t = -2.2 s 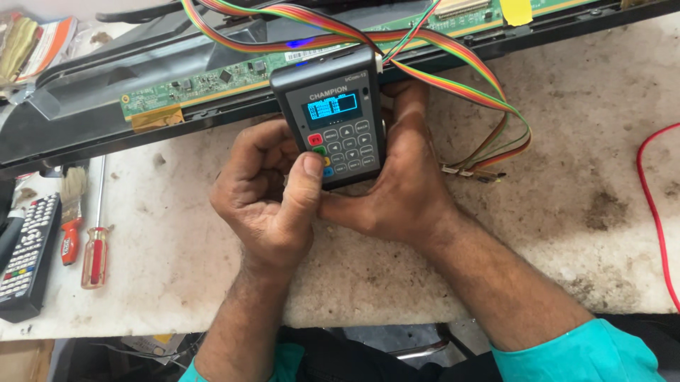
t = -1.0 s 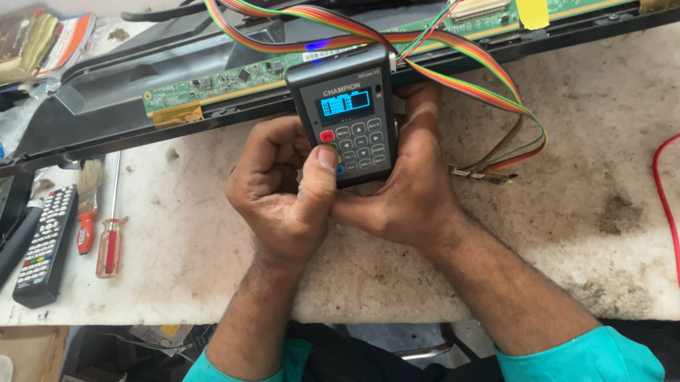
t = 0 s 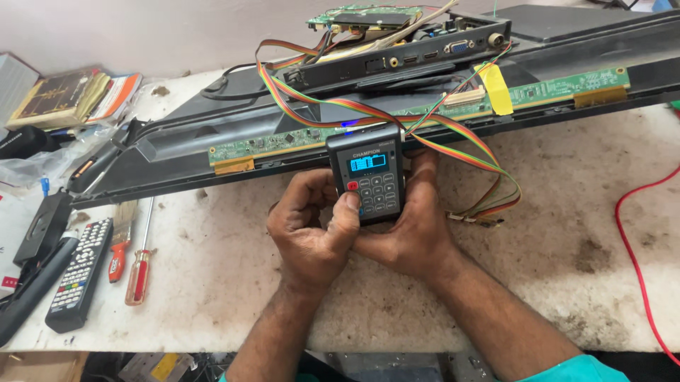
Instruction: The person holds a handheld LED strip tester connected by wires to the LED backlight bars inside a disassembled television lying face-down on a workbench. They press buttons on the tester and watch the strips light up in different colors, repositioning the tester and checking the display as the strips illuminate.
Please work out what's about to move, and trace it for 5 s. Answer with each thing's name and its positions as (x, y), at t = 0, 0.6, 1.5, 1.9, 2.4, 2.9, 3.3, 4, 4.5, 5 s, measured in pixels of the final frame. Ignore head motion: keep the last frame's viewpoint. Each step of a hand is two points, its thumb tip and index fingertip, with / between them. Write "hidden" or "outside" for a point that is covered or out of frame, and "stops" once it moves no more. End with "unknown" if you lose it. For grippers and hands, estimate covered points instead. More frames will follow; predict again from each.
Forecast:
black handheld tester with keypad: (368, 176) (363, 175) (363, 175) (357, 174) (347, 175) (348, 174) (349, 174) (350, 173) (353, 172) (355, 173)
left hand: (350, 196)/(342, 179) (347, 195)/(341, 180) (344, 195)/(338, 182) (341, 195)/(335, 179) (333, 196)/(327, 176) (336, 198)/(328, 177) (356, 199)/(340, 177) (330, 201)/(335, 185) (314, 204)/(335, 202) (334, 214)/(346, 206)
right hand: (339, 228)/(386, 149) (336, 227)/(376, 153) (334, 228)/(380, 148) (331, 224)/(377, 151) (326, 225)/(375, 143) (327, 226)/(374, 145) (323, 229)/(377, 143) (323, 228)/(370, 150) (324, 230)/(376, 149) (328, 231)/(380, 148)

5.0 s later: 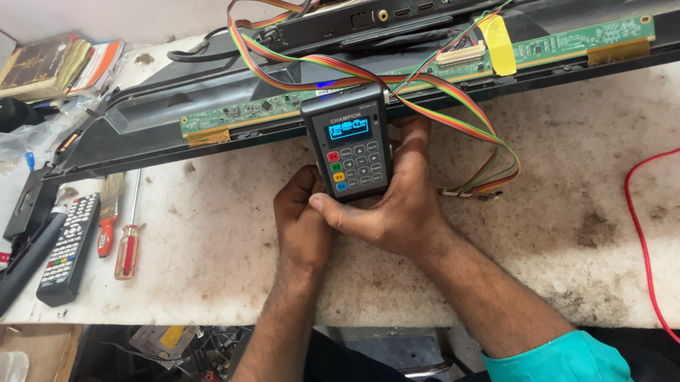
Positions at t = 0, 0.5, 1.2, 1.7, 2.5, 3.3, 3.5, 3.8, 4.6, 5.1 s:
black handheld tester with keypad: (347, 143) (352, 142) (351, 141) (350, 142) (328, 132) (345, 132) (346, 133) (347, 135) (352, 137) (355, 139)
left hand: (329, 187)/(341, 179) (340, 190)/(346, 177) (341, 189)/(346, 178) (343, 190)/(346, 175) (334, 179)/(336, 161) (343, 186)/(346, 171) (344, 186)/(346, 172) (344, 186)/(347, 172) (347, 188)/(348, 177) (346, 189)/(348, 184)
right hand: (319, 205)/(373, 116) (322, 203)/(380, 117) (320, 205)/(378, 111) (320, 205)/(378, 113) (303, 203)/(368, 104) (316, 200)/(381, 109) (319, 201)/(381, 111) (319, 201)/(380, 113) (323, 202)/(380, 116) (324, 203)/(362, 122)

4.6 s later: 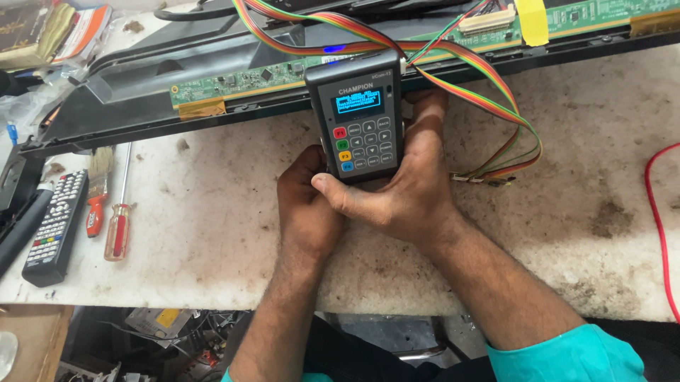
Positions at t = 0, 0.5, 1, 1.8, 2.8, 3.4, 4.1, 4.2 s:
right hand: (323, 185)/(387, 94) (325, 186)/(368, 99) (322, 187)/(384, 88) (321, 187)/(376, 92) (322, 185)/(370, 103) (322, 186)/(370, 98) (323, 188)/(366, 102) (324, 187)/(363, 106)

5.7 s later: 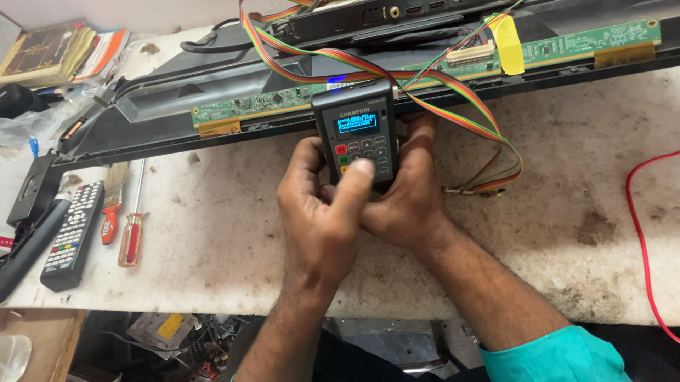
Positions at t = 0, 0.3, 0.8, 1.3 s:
black handheld tester with keypad: (356, 136) (357, 135) (370, 130) (366, 132)
left hand: (355, 166)/(350, 149) (299, 179)/(318, 155) (323, 183)/(332, 171) (328, 185)/(333, 171)

